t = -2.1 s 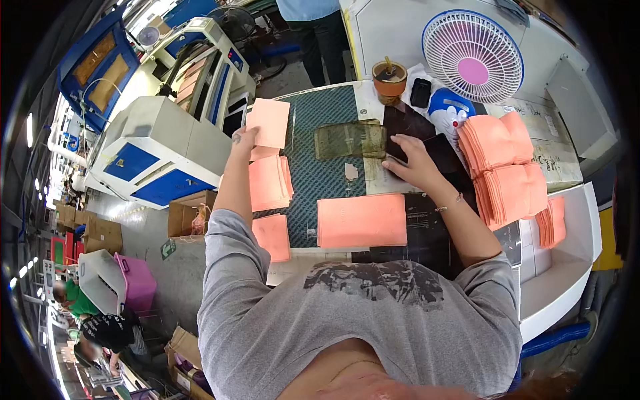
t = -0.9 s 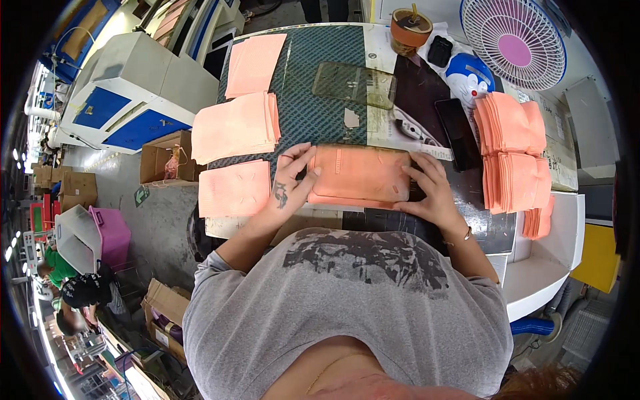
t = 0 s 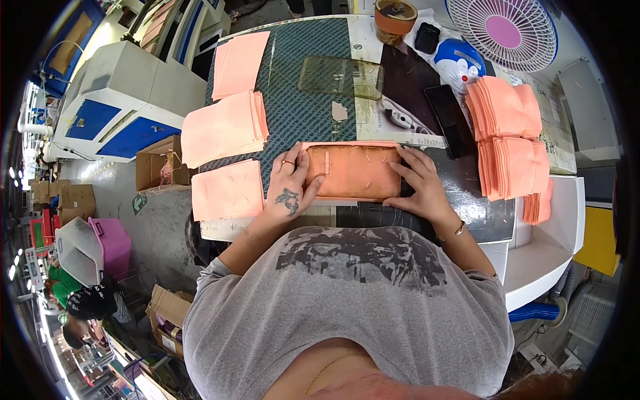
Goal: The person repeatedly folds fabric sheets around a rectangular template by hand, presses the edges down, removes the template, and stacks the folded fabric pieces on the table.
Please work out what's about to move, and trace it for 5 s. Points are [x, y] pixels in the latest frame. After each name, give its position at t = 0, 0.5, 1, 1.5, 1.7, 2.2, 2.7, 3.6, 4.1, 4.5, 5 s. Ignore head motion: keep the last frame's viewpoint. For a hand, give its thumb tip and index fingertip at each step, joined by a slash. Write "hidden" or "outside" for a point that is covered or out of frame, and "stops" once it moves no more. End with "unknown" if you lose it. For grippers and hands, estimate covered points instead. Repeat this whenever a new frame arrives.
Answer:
peach fabric sheet: [351, 171] [351, 171] [351, 171] [278, 47] [234, 63] [224, 65] stops
peach fabric sheet: hidden hidden hidden [348, 170] [348, 170] [348, 170] [348, 170] [348, 170] [348, 170] [348, 170] [274, 50]
translucent green template: [341, 77] [341, 77] [341, 77] [341, 77] [341, 77] [342, 75] [349, 139] [353, 171] [353, 173] [343, 172] hidden
left hand: [318, 178]/[310, 155] [321, 180]/[314, 148] [343, 182]/[341, 146] [254, 64]/[253, 59] [222, 71]/[216, 68] [323, 84]/[294, 64] [296, 144]/[295, 123] [313, 180]/[309, 160] [323, 181]/[312, 148] [336, 181]/[338, 145] [248, 62]/[241, 59]
right hand: [387, 201]/[392, 165] [385, 196]/[391, 158] [355, 190]/[349, 152] [380, 106]/[392, 67] [381, 106]/[392, 74] [371, 99]/[368, 68] [393, 169]/[394, 135] [390, 201]/[392, 170] [381, 198]/[382, 161] [349, 195]/[347, 148] [552, 374]/[531, 355]

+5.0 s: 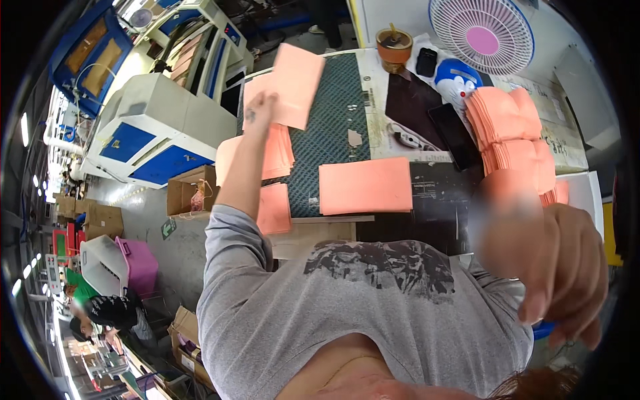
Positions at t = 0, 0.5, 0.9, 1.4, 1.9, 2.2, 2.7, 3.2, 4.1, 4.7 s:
peach fabric sheet: [295, 86] [266, 98] stops
translucent green template: hidden hidden hidden hidden [372, 125] [373, 123] [362, 122] [378, 109] [363, 165] [365, 188]
left hand: [273, 97]/[267, 94] [279, 116]/[273, 103] [325, 199]/[320, 192] [325, 197]/[318, 187] [336, 170]/[329, 151] [335, 147]/[328, 135] [332, 137]/[329, 123] [329, 166]/[311, 130] [325, 175]/[317, 148] [330, 195]/[326, 176]
right hand: [569, 341]/[540, 323] [575, 324]/[547, 314] [576, 307]/[544, 305] [584, 289]/[555, 296] [412, 144]/[406, 137] [397, 134]/[399, 124] [386, 151]/[388, 131] [403, 129]/[394, 106] [400, 196]/[399, 158] [399, 214]/[397, 177]

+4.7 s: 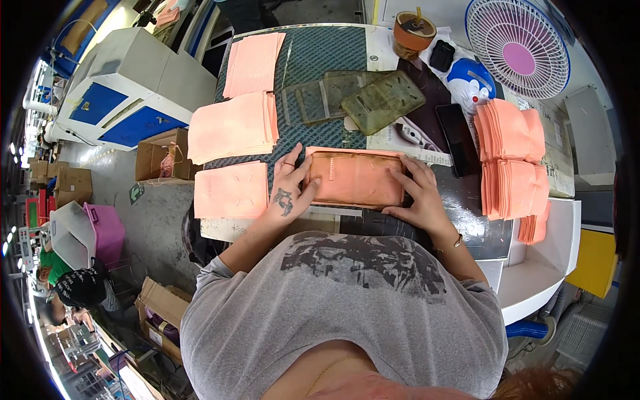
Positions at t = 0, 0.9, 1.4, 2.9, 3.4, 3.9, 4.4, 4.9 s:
peach fabric sheet: [353, 177] [353, 177] [334, 74] [256, 64] stops
peach fabric sheet: hidden hidden [354, 175] [354, 175] [354, 175] [354, 175] [354, 175] [342, 102]
translucent green template: [383, 102] [383, 102] [383, 102] [358, 168] [355, 174] [355, 173] [351, 173] hidden
left hand: [315, 180]/[313, 158] [345, 188]/[343, 151] [298, 84]/[302, 76] [308, 167]/[309, 146] [313, 178]/[312, 157] [316, 179]/[313, 158] [345, 185]/[345, 147] [305, 109]/[312, 99]
right hand: [387, 210]/[391, 172] [351, 201]/[355, 159] [396, 131]/[408, 89] [397, 202]/[400, 168] [391, 207]/[395, 171] [392, 207]/[395, 172] [356, 196]/[358, 155] [396, 117]/[401, 83]

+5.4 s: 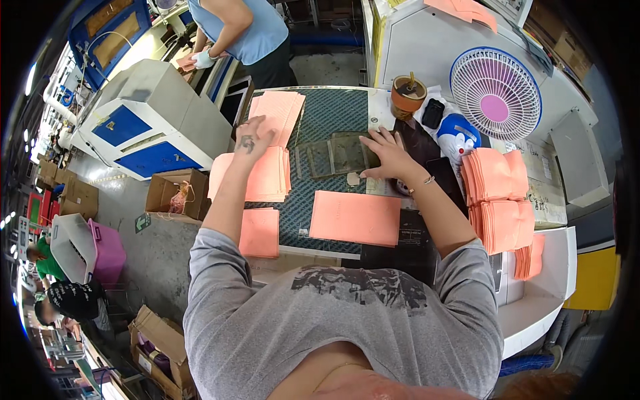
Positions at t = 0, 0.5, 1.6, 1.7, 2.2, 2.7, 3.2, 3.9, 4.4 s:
peach fabric sheet: [355, 217] [355, 217] [355, 217] [355, 217] [355, 217] [355, 217] [353, 217] [275, 115] [275, 119]
translucent green template: [332, 157] [336, 151] [360, 219] [359, 219] [358, 218] [360, 219] [353, 215] hidden hidden
left hand: [271, 132]/[264, 117] [309, 165]/[300, 138] [324, 219]/[322, 202] [324, 220]/[321, 202] [329, 224]/[325, 202] [336, 220]/[331, 192] [343, 221]/[352, 195] [284, 124]/[277, 112] [325, 161]/[323, 142]
right hand: [370, 170]/[364, 139] [371, 174]/[364, 143] [389, 246]/[390, 216] [389, 246]/[390, 216] [388, 246]/[390, 216] [378, 238]/[383, 206] [365, 225]/[362, 195] [394, 168]/[396, 140] [393, 192]/[397, 160]

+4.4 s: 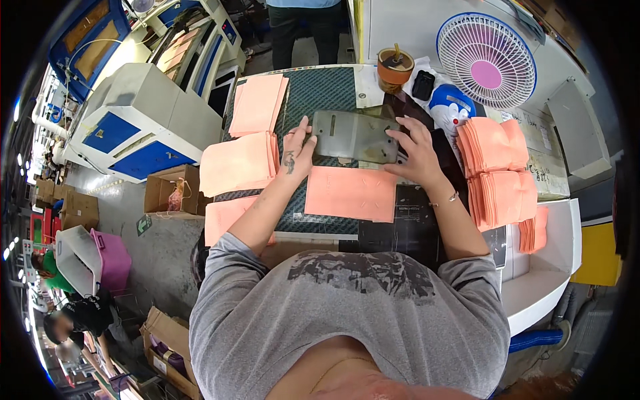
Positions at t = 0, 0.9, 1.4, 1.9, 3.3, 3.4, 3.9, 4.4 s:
translucent green template: [355, 137] [352, 194] [354, 194] [348, 194] hidden hidden hidden hidden
translucent green template: [332, 138] [332, 138] [332, 138] [332, 138] [319, 111] [329, 119] [340, 163] [351, 202]
left hand: [314, 142]/[311, 123] [315, 197]/[313, 179] [322, 196]/[313, 169] [344, 204]/[342, 171] [328, 227]/[337, 217] [311, 198]/[316, 183] [297, 178]/[293, 155] [306, 208]/[307, 187]
right hand: [387, 168]/[388, 134] [379, 221]/[382, 188] [375, 219]/[377, 185] [352, 211]/[352, 175] [321, 106]/[320, 100] [352, 93]/[349, 92] [388, 177]/[388, 153] [392, 224]/[389, 194]

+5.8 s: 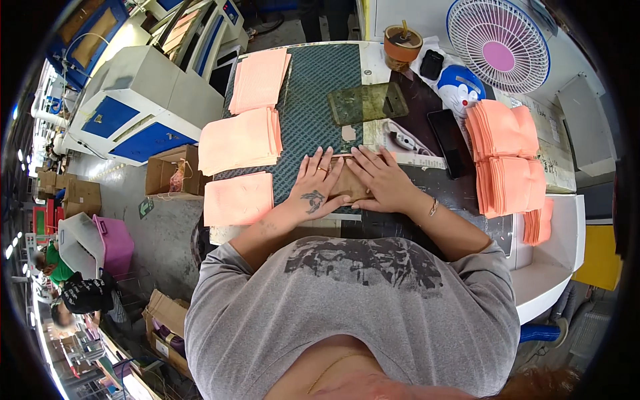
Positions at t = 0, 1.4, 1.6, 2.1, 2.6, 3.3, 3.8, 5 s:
stack of peach fabric sheets: [238, 199] [238, 199] [235, 205] [313, 197] [357, 197] stops
translucent green template: [368, 103] [376, 103] [381, 92] [446, 185] [386, 176] [363, 187] [363, 197] [351, 188]
left hand: [343, 201]/[340, 163] [206, 187]/[210, 190] [210, 202]/[213, 201] [277, 187]/[278, 176] [312, 171]/[314, 148] [317, 182]/[319, 159] [321, 194]/[323, 177] [350, 194]/[343, 157]
right hand: [356, 201]/[351, 165] [350, 119]/[351, 110] [368, 93]/[367, 85] [496, 171]/[478, 159] [431, 169]/[432, 160] [395, 221]/[403, 181] [390, 234]/[397, 194] [357, 206]/[361, 162]

